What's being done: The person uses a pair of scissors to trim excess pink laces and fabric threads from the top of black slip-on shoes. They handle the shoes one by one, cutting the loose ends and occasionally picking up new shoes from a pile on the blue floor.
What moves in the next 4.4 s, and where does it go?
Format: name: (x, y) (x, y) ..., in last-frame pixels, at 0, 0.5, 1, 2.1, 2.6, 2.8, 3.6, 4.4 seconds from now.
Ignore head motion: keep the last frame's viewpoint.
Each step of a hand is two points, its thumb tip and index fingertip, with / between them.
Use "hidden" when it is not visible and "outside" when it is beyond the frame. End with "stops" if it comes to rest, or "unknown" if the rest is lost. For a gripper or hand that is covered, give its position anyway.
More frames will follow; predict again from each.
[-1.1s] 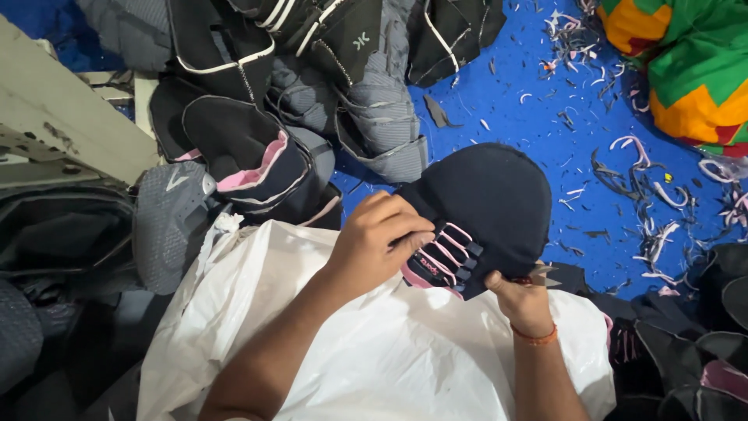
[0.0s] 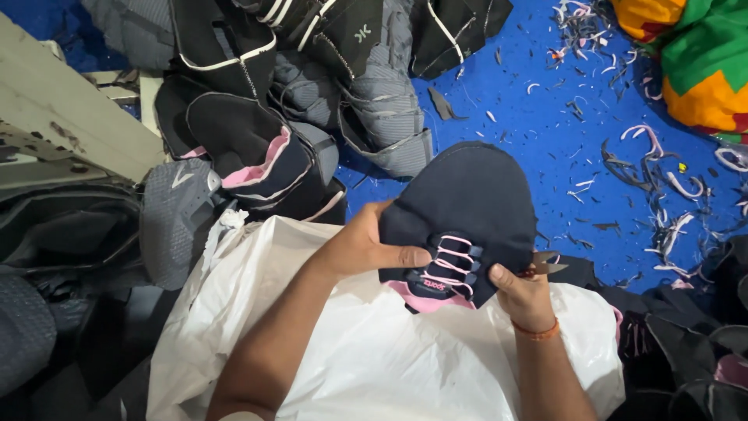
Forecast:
dark navy shoe upper with pink laces: (459, 225) (437, 174) (450, 183) (447, 196) (438, 189) stops
red-handled thread scissors: (540, 265) (551, 233) (522, 245) (519, 242) (504, 250) (507, 254) (506, 247) (503, 250)
left hand: (423, 257)/(428, 218) (422, 217)/(424, 203) (436, 221)/(439, 208) unknown
right hand: (495, 269)/(509, 232) (508, 222)/(519, 214) (481, 242)/(504, 220) (482, 242)/(500, 244) (467, 250)/(483, 245) (467, 252)/(485, 250) (470, 246)/(484, 245) (470, 247)/(485, 242)

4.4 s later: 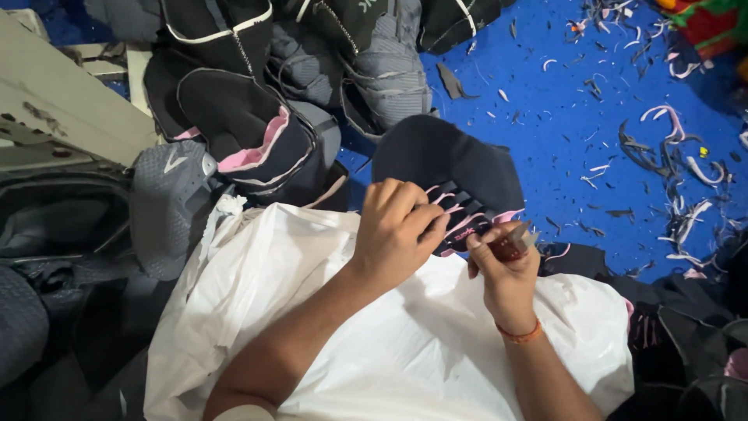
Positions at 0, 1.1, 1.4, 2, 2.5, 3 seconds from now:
dark navy shoe upper with pink laces: (448, 179) (449, 180) (444, 183) (464, 185) (451, 198) (457, 203)
red-handled thread scissors: (512, 243) (512, 243) (507, 241) (536, 240) stops
left hand: (445, 217)/(437, 214) (466, 227)/(464, 216) (456, 225)/(472, 207) (446, 208)/(443, 166) (425, 199)/(401, 139) (425, 197)/(418, 160)
right hand: (478, 239)/(493, 235) (475, 239)/(490, 235) (470, 240)/(482, 236) (494, 235)/(511, 225) (493, 244)/(511, 224) (496, 241)/(514, 223)

